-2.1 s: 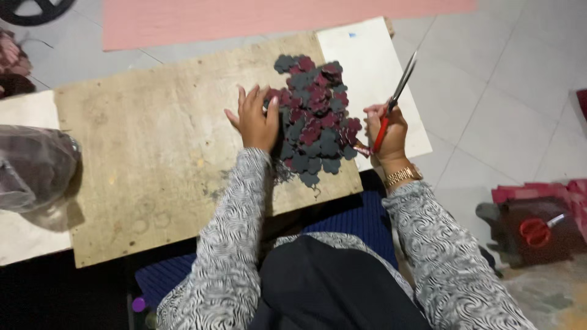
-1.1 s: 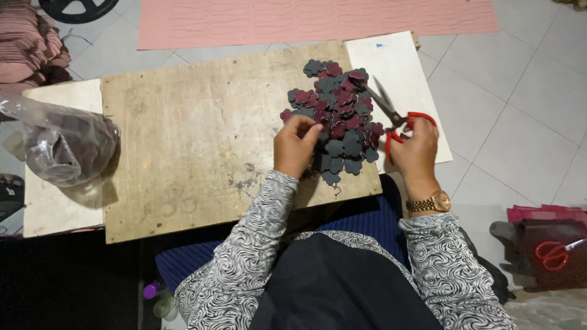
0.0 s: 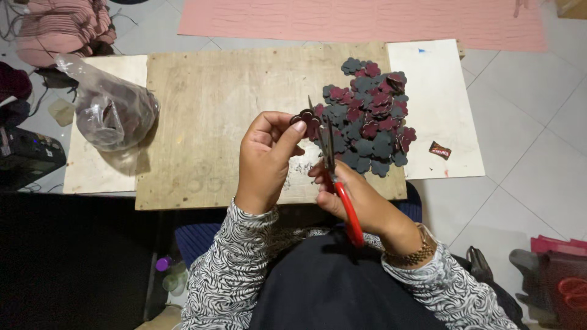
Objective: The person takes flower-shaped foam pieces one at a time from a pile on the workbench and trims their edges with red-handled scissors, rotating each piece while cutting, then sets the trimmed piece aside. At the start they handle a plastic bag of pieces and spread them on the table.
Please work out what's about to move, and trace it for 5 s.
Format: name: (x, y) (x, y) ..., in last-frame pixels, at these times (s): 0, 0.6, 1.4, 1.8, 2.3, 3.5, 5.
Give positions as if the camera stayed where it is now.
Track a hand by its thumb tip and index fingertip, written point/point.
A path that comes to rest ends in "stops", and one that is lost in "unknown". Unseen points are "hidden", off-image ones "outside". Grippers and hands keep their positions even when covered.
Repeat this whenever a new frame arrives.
red-handled scissors: (332, 176) (337, 170) (337, 166) (337, 165) (339, 167) (333, 166) (343, 172)
maroon foam flower piece: (307, 123) (321, 132) (322, 131) (322, 133) (321, 133) (321, 137) (330, 148)
left hand: (299, 126)/(297, 122) (317, 136)/(309, 129) (319, 135)/(311, 132) (319, 136)/(312, 134) (317, 138)/(312, 135) (316, 138)/(312, 136) (329, 151)/(323, 147)
right hand: (317, 197)/(313, 175) (329, 193)/(318, 179) (338, 182)/(325, 187) (340, 182)/(330, 190) (343, 183)/(337, 194) (334, 181)/(324, 185) (348, 196)/(330, 191)

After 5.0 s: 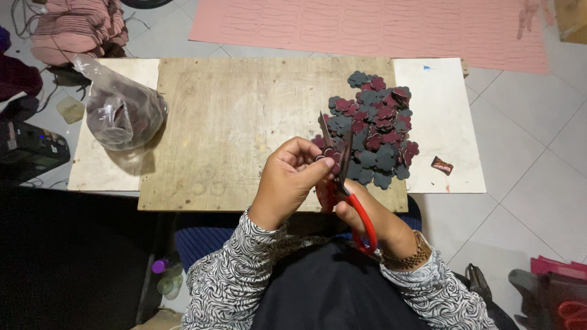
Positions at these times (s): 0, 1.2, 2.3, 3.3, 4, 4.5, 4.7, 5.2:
maroon foam flower piece: (329, 159) (322, 162) (331, 168) (329, 164) (319, 155) (310, 150) (312, 151) (317, 145)
left hand: (327, 162)/(322, 157) (322, 166)/(308, 152) (329, 168)/(324, 169) (326, 162)/(322, 162) (319, 157)/(314, 151) (311, 150)/(317, 140) (313, 153)/(305, 135) (314, 152)/(313, 133)
right hand: (343, 210)/(326, 202) (345, 214)/(337, 207) (347, 210)/(333, 207) (343, 199)/(331, 203) (338, 185)/(333, 196) (329, 206)/(320, 191) stops

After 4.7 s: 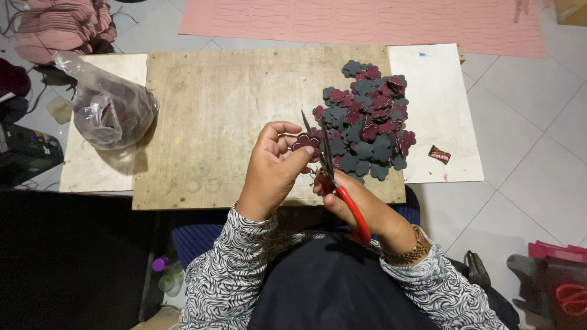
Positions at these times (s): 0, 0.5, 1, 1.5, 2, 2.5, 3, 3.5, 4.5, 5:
maroon foam flower piece: (306, 147) (311, 141) (317, 144) (315, 149) (314, 150) (314, 149) (318, 144) (318, 144) (317, 142) (318, 147)
left hand: (307, 149)/(299, 130) (308, 147)/(307, 129) (311, 149)/(306, 133) (310, 154)/(290, 134) (309, 154)/(287, 138) (309, 153)/(287, 136) (318, 155)/(307, 133) (319, 154)/(306, 131) (316, 152)/(301, 126) (313, 152)/(303, 135)
right hand: (329, 200)/(316, 186) (327, 197)/(316, 186) (330, 200)/(317, 192) (332, 205)/(321, 201) (337, 204)/(330, 207) (335, 198)/(332, 206) (338, 206)/(319, 191) (337, 201)/(324, 192) (341, 200)/(335, 202) (343, 203)/(326, 201)

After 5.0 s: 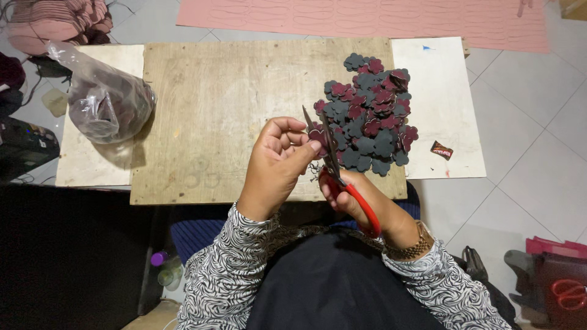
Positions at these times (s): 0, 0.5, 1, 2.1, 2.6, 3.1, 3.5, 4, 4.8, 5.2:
maroon foam flower piece: (318, 140) (326, 149) (329, 150) (323, 147) (320, 146) (319, 147) (314, 148) (316, 148) (306, 135) (306, 131)
left hand: (313, 146)/(303, 128) (325, 155)/(318, 146) (327, 151)/(323, 150) (322, 145)/(318, 149) (317, 144)/(313, 147) (314, 144)/(312, 147) (309, 143)/(307, 145) (310, 144)/(305, 147) (305, 136)/(308, 131) (305, 137)/(305, 124)
right hand: (344, 198)/(326, 196) (353, 200)/(334, 198) (355, 195)/(333, 195) (338, 184)/(325, 189) (337, 185)/(329, 191) (336, 185)/(330, 193) (335, 184)/(331, 195) (335, 183)/(332, 195) (327, 182)/(329, 188) (324, 190)/(320, 190)

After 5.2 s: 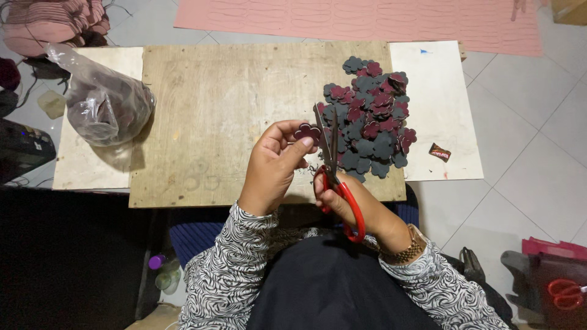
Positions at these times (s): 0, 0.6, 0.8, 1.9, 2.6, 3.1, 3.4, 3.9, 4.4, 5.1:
maroon foam flower piece: (307, 135) (314, 135) (314, 135) (314, 136) (318, 140) (320, 143) (314, 143) stops
left hand: (306, 141)/(306, 128) (307, 139)/(304, 122) (306, 138)/(302, 123) (306, 141)/(300, 128) (311, 148)/(289, 121) (312, 149)/(296, 121) (309, 150)/(304, 130) (310, 154)/(288, 117) (307, 152)/(285, 120) (310, 151)/(289, 123)

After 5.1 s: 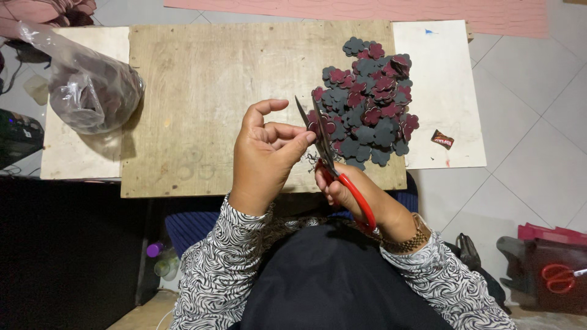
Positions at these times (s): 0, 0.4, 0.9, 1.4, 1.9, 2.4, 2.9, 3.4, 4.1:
left hand: (308, 136)/(285, 105) (308, 135)/(285, 106) (313, 140)/(291, 111) (311, 138)/(308, 131) (313, 134)/(303, 134) (319, 136)/(309, 137) (316, 133)/(307, 133) stops
right hand: (334, 188)/(326, 191) (334, 184)/(325, 192) (332, 188)/(321, 186) (331, 192)/(323, 185) (329, 192)/(318, 180) (330, 186)/(319, 172) (336, 183)/(326, 183) (342, 187)/(334, 193) (339, 190)/(325, 192)

